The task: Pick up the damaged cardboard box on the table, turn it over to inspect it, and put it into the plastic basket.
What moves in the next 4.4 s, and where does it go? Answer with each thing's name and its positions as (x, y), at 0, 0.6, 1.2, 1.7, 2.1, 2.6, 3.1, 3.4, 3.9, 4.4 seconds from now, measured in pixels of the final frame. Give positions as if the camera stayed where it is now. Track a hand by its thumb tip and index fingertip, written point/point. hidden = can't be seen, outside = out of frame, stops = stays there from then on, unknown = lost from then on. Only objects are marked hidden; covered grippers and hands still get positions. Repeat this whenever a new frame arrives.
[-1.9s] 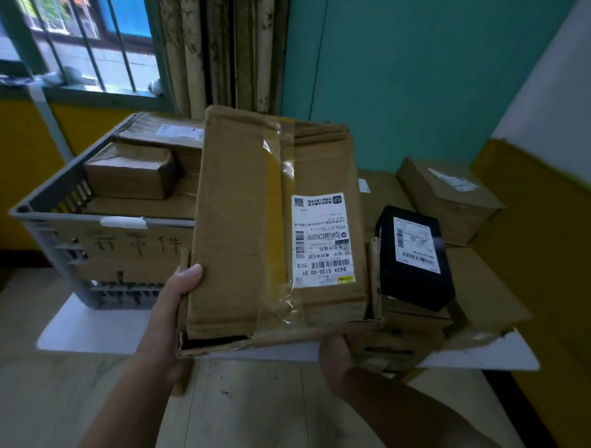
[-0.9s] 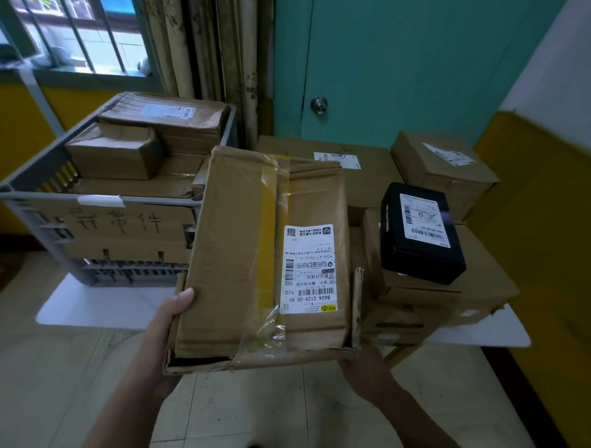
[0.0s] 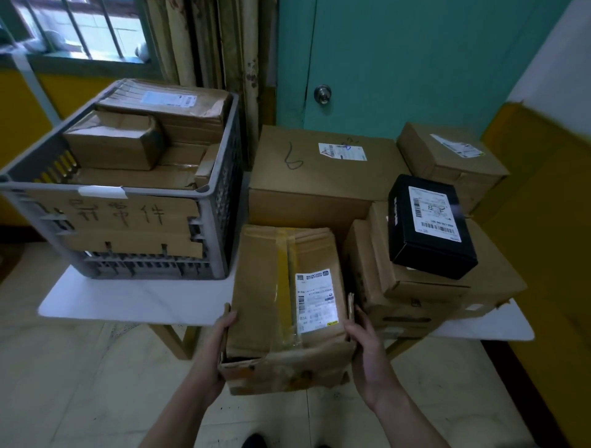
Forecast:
damaged cardboard box with yellow tape: (287, 308) (289, 293) (310, 292) (298, 292) (275, 283) (269, 293) (280, 299) (289, 286) (309, 288) (317, 292)
left hand: (237, 312)/(253, 313) (251, 303)/(243, 290) (276, 303)/(268, 295) (260, 303)/(254, 291) (248, 323)/(220, 291) (238, 322)/(221, 284) (254, 282)/(222, 240) (264, 262)/(244, 230) (282, 263)/(258, 258) (280, 270)/(257, 260)
right hand: (334, 320)/(339, 302) (326, 320)/(332, 309) (349, 325)/(348, 324) (336, 331)/(335, 323) (290, 362)/(318, 317) (304, 324)/(322, 309) (299, 303)/(341, 272) (313, 282)/(350, 257) (347, 286)/(368, 253) (338, 293)/(374, 240)

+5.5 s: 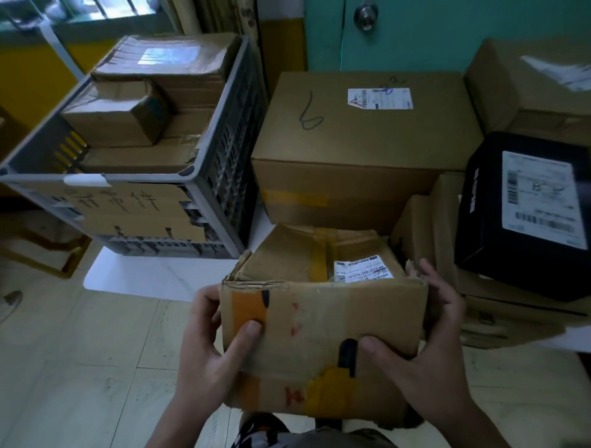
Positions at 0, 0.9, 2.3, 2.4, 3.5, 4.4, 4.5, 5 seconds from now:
damaged cardboard box with yellow tape: (324, 327) (322, 259) (324, 241) (323, 241) (318, 307) (313, 334) (315, 333) (323, 333)
left hand: (261, 327)/(246, 300) (287, 315)/(258, 266) (280, 276)/(286, 265) (280, 275)/(285, 264) (270, 274)/(239, 243) (228, 328)/(243, 284) (243, 374)/(248, 285) (260, 293)/(257, 273)
right hand: (362, 360)/(419, 274) (362, 365)/(415, 241) (390, 315)/(406, 243) (385, 309)/(404, 244) (379, 295)/(388, 270) (390, 294)/(394, 268) (397, 295)/(395, 262) (385, 301)/(402, 250)

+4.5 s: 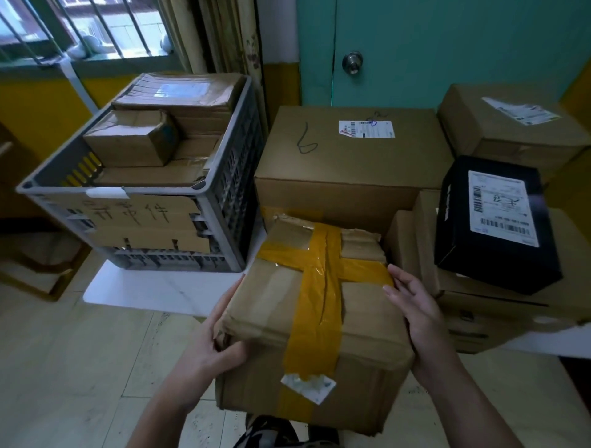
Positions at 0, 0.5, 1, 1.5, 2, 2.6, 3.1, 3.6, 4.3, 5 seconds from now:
damaged cardboard box with yellow tape: (315, 323) (322, 320) (320, 310) (328, 311) (325, 312) (327, 300) (330, 307) (329, 306) (325, 278) (322, 282)
left hand: (254, 348)/(254, 283) (269, 281)/(262, 272) (285, 255)/(231, 219) (323, 280)/(263, 240) (320, 282)/(264, 243) (301, 288)/(259, 258) (311, 302)/(257, 263) (318, 288)/(253, 268) (281, 287)/(236, 244) (278, 286)/(262, 266)
right hand: (385, 290)/(383, 265) (375, 288)/(388, 249) (372, 276)/(393, 235) (345, 284)/(405, 227) (333, 285)/(377, 253) (368, 285)/(394, 240) (362, 294)/(404, 247) (342, 298)/(420, 236) (396, 297)/(418, 249) (368, 286)/(403, 245)

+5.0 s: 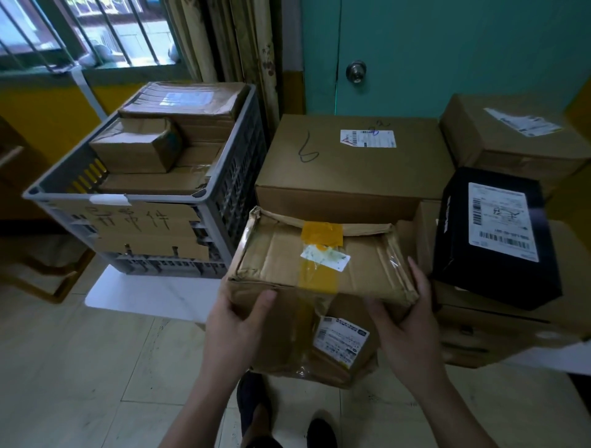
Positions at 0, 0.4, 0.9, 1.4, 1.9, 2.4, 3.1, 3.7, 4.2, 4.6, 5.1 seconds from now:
damaged cardboard box with yellow tape: (319, 293) (309, 286) (302, 292) (306, 294) (310, 300) (306, 305) (292, 299) (308, 303) (308, 309) (301, 309) (303, 292)
left hand: (274, 296)/(259, 275) (273, 297)/(251, 281) (238, 278)/(235, 280) (245, 294)/(241, 258) (236, 287)/(247, 271) (236, 285)/(253, 291) (229, 315)/(237, 280) (298, 333)/(259, 259) (246, 293)/(257, 273) (276, 326)/(259, 285) (266, 293)/(264, 272)
right hand: (365, 298)/(400, 257) (348, 308)/(361, 288) (359, 302)/(378, 273) (375, 305)/(381, 265) (375, 307)/(381, 279) (376, 301)/(372, 287) (356, 302)/(340, 315) (382, 315)/(344, 292) (360, 307)/(350, 279) (351, 322)/(339, 299) (332, 319)/(342, 279)

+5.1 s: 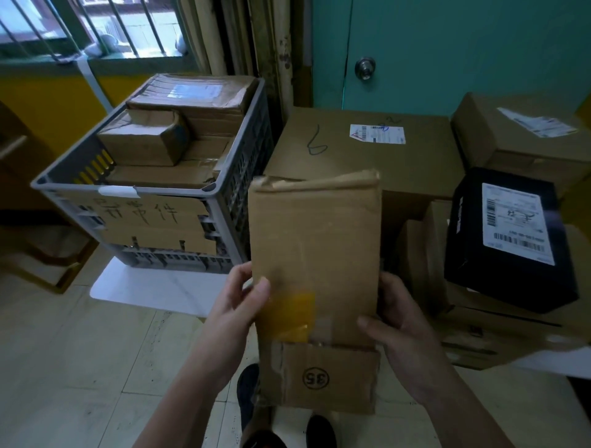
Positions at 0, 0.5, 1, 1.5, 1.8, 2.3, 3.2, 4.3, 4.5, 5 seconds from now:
damaged cardboard box with yellow tape: (316, 289) (324, 261) (322, 239) (322, 238) (320, 236) (320, 256) (320, 272) (319, 279) (320, 280) (321, 299)
left hand: (279, 290)/(275, 269) (239, 255)/(283, 255) (272, 283)/(281, 266) (273, 292)/(270, 239) (287, 252)/(280, 236) (275, 245)/(274, 235) (299, 254)/(281, 243) (284, 237)/(280, 249) (296, 243)/(282, 252) (270, 235)/(275, 223)
right hand: (345, 318)/(354, 277) (405, 294)/(359, 264) (394, 269)/(345, 258) (347, 285)/(337, 272) (361, 257)/(338, 265) (364, 270)/(343, 262) (359, 275)/(339, 268) (349, 259)/(345, 260) (353, 262)/(342, 267) (354, 321)/(343, 279)

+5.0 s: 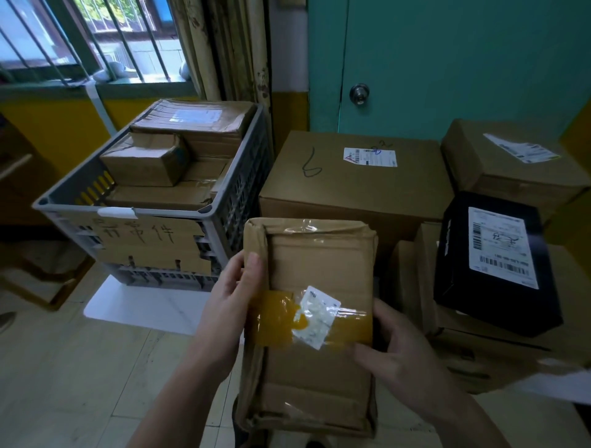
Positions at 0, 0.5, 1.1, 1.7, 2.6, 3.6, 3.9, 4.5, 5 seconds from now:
damaged cardboard box with yellow tape: (309, 323) (308, 336) (306, 348) (320, 355) (326, 350) (318, 351) (314, 349) (310, 323) (320, 301)
left hand: (259, 260)/(266, 246) (261, 260)/(251, 253) (277, 284)/(268, 268) (305, 282)/(264, 268) (307, 274)/(251, 263) (263, 256)/(275, 264) (261, 248)/(273, 266) (285, 249)/(284, 247) (289, 262)/(271, 228)
right hand: (341, 346)/(331, 303) (336, 329)/(346, 272) (315, 343)/(322, 293) (310, 272)/(353, 248) (312, 277)/(349, 250) (347, 261)/(356, 240) (349, 254)/(361, 239) (350, 256)/(353, 244) (348, 273)/(368, 236)

